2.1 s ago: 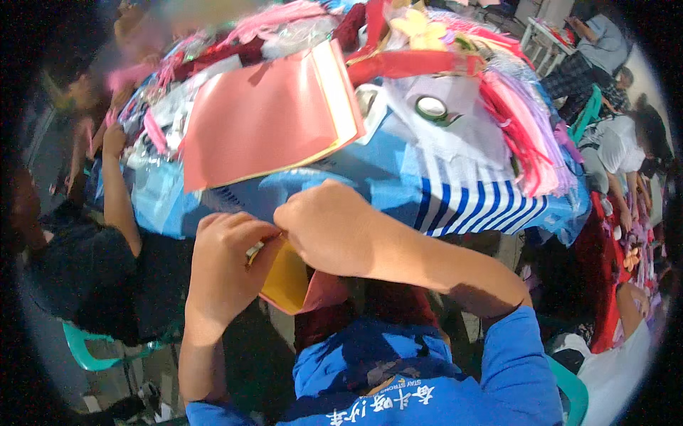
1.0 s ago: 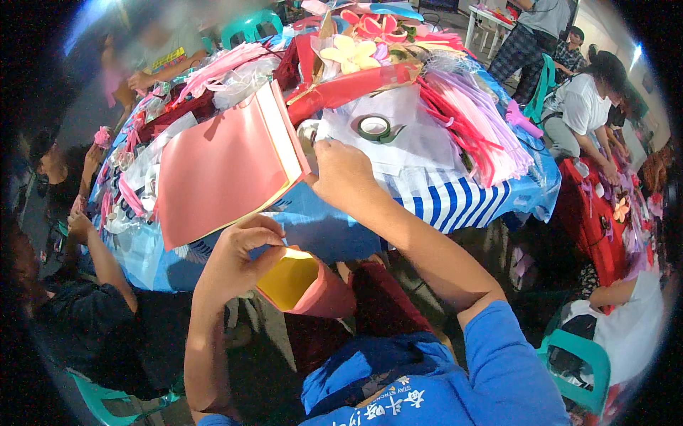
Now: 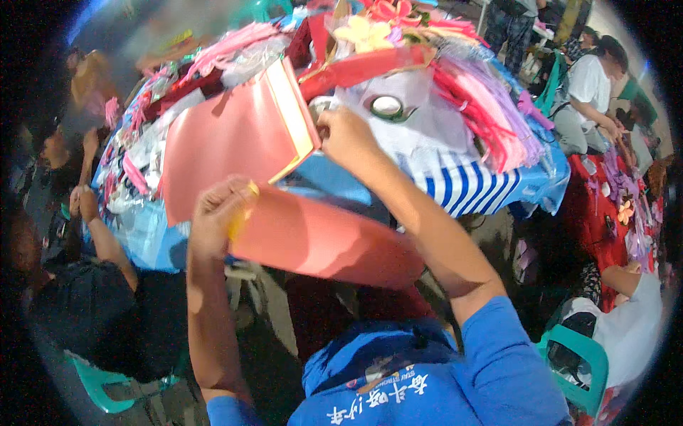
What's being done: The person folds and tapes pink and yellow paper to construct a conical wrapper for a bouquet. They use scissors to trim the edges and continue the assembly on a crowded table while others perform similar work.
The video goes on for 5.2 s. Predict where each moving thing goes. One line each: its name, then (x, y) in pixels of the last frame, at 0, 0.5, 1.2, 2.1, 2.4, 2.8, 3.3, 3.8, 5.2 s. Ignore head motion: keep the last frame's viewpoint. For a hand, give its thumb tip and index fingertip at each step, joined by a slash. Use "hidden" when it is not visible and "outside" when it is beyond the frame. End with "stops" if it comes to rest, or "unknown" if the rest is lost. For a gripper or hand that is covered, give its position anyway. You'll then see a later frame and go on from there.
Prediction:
rolled pink and yellow paper wrapper: (320, 239) (232, 183) (199, 49) (379, 47) (389, 55) (391, 57) (396, 59) (423, 43) (459, 190)
white tape dispenser: (323, 110) (343, 139) (347, 143) (355, 147) stops
strip of clear tape: hidden hidden hidden hidden hidden (363, 147) (407, 174) (403, 181) (511, 300)
left hand: (240, 194)/(246, 192) (147, 215)/(153, 203) (145, 147)/(156, 128) (291, 73)/(297, 64) (301, 77)/(303, 67) (304, 78)/(304, 72) (303, 77)/(304, 71) (343, 49)/(346, 38) (393, 146)/(401, 136)
right hand: (318, 135)/(322, 132) (358, 157)/(361, 145) (356, 142)/(362, 149) (351, 140)/(355, 148) (358, 135)/(357, 144) (371, 150)/(372, 154) (414, 179)/(408, 186) (404, 194)/(412, 201) (523, 303)/(545, 287)

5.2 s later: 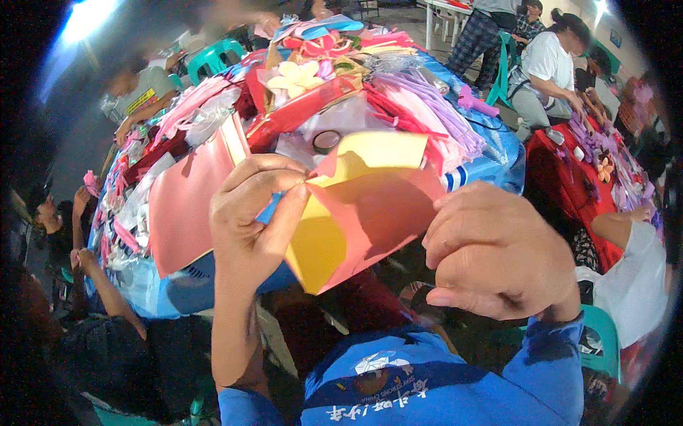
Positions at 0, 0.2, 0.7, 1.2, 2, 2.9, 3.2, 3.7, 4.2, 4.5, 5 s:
rolled pink and yellow paper wrapper: (363, 211) (302, 279) (267, 340) (282, 343) (294, 352) (306, 329) stops
strip of clear tape: (416, 298) (381, 345) (233, 286) (268, 264) (295, 301) (310, 303) (302, 292) (294, 304) (286, 317) (289, 318) (293, 318)
left hand: (299, 189)/(301, 181) (248, 250)/(249, 240) (194, 316)/(199, 306) (226, 372)/(221, 361) (270, 364)/(267, 359) (286, 316)/(283, 313) (288, 315)/(291, 308) (293, 306)/(300, 299) (288, 311)/(294, 303) (290, 310)/(295, 302) (291, 307)/(300, 298)
right hand: (434, 300)/(451, 282) (409, 324)/(419, 309) (254, 288)/(262, 301) (296, 284)/(272, 259) (309, 316)/(294, 302) (322, 301)/(313, 291) (312, 280)/(316, 279) (290, 315)/(305, 302) (283, 312)/(297, 300) (288, 312)/(300, 299) (300, 310)/(313, 296)

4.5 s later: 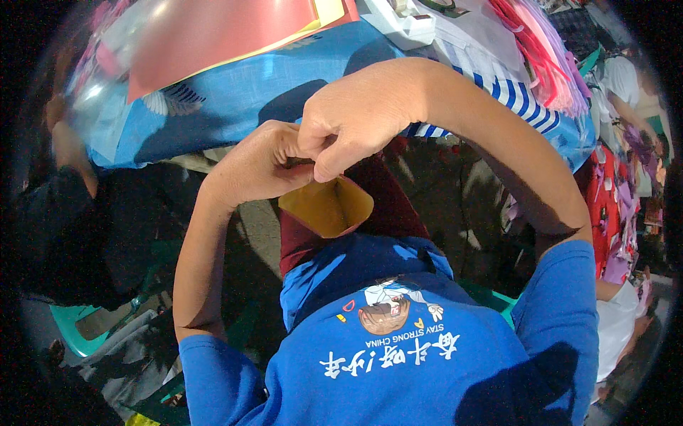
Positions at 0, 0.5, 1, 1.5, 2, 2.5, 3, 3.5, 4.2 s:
strip of clear tape: (321, 187) (329, 189) (336, 187) (355, 188) (344, 191) stops
left hand: (316, 175)/(328, 165) (320, 171)/(339, 161) (324, 171)/(340, 161) (327, 173)/(334, 165) (328, 165)/(344, 153) (324, 168)/(345, 152) (326, 166)/(344, 152) (327, 165)/(344, 153) (324, 168)/(340, 162)
right hand: (325, 178)/(347, 162) (346, 180)/(371, 164) (352, 170)/(367, 154) (401, 175)/(426, 149) (359, 168)/(373, 152) (356, 159)/(365, 149) (359, 164)/(367, 152) (359, 161)/(366, 154) (355, 156)/(355, 141)

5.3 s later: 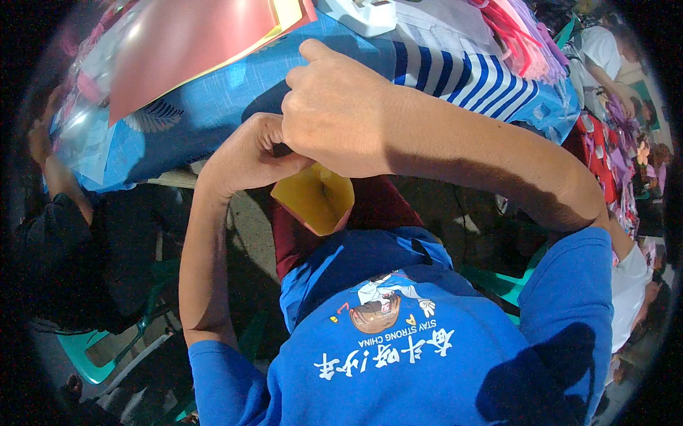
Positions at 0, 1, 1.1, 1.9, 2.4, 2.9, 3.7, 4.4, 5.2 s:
strip of clear tape: hidden hidden hidden hidden (333, 149) (317, 157) (321, 155) (321, 159) (307, 179)
left hand: (309, 159)/(318, 149) (322, 159)/(326, 145) (323, 158)/(328, 143) (320, 161)/(323, 151) (314, 163)/(304, 150) (293, 177)/(301, 160) (305, 171)/(309, 161) (307, 171)/(310, 163) (295, 179)/(297, 179)
right hand: (324, 140)/(326, 131) (330, 137)/(335, 128) (329, 139)/(335, 128) (326, 135)/(339, 114) (339, 131)/(342, 115) (306, 148)/(310, 133) (301, 143)/(312, 136) (307, 147)/(320, 144) (309, 180)/(330, 171)

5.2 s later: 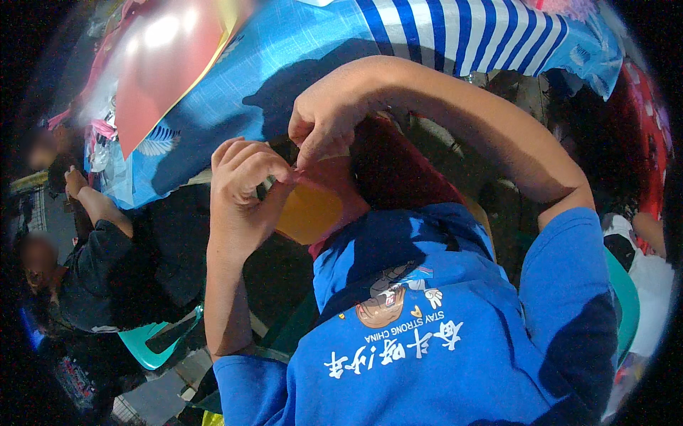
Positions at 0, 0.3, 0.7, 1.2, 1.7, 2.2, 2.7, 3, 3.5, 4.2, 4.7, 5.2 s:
rolled pink and yellow paper wrapper: (320, 200) (316, 200) (301, 216) (296, 222) (295, 231) (292, 229) (293, 230) (294, 229) (297, 230) (299, 231) stops
strip of clear tape: (303, 170) (296, 170) (262, 199) (259, 213) (261, 221) (258, 218) (259, 218) (261, 218) hidden hidden hidden hidden
left hand: (287, 175)/(282, 178) (276, 182)/(272, 184) (258, 208)/(247, 215) (253, 226)/(244, 233) (253, 236)/(242, 240) (255, 233)/(241, 233) (258, 234)/(242, 231) (260, 231)/(244, 231) (258, 225)/(244, 234) (265, 236)/(257, 234) (267, 242)/(263, 229) (274, 240)/(270, 227)
right hand: (301, 173)/(330, 156) (295, 169)/(322, 160) (267, 195)/(287, 182) (252, 209)/(276, 203) (259, 218)/(282, 214) (263, 216)/(285, 214) (265, 221)/(291, 211) (268, 224)/(292, 214) (272, 222)/(282, 221) (278, 225)/(294, 221) stops

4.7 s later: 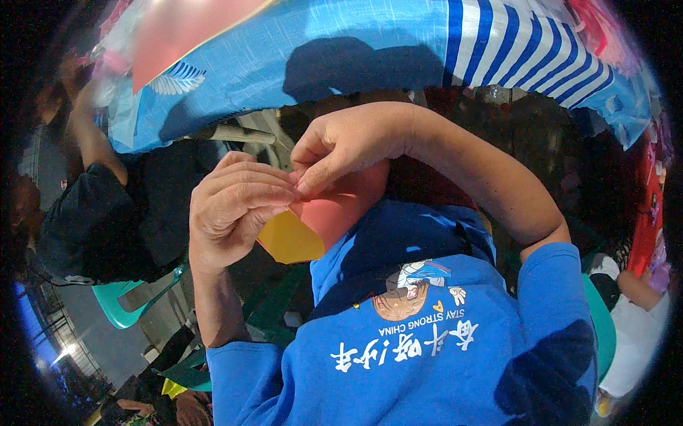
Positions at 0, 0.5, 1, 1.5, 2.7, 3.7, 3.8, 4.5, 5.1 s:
rolled pink and yellow paper wrapper: (324, 208) (329, 210) (325, 200) (318, 196) (251, 158) (271, 175) (272, 172) (291, 158) (266, 147)
left hand: (291, 211)/(290, 196) (300, 211)/(298, 195) (288, 206)/(284, 183) (268, 202)/(267, 183) (211, 180)/(207, 162) (235, 186)/(218, 166) (236, 185)/(222, 168) (264, 184)/(269, 165) (267, 179)/(272, 164)
right hand: (301, 198)/(320, 196) (305, 196)/(324, 194) (295, 182)/(314, 181) (290, 184)/(310, 182) (250, 168)/(262, 165) (272, 182)/(278, 177) (272, 182)/(278, 177) (283, 177)/(286, 172) (279, 178)/(288, 171)

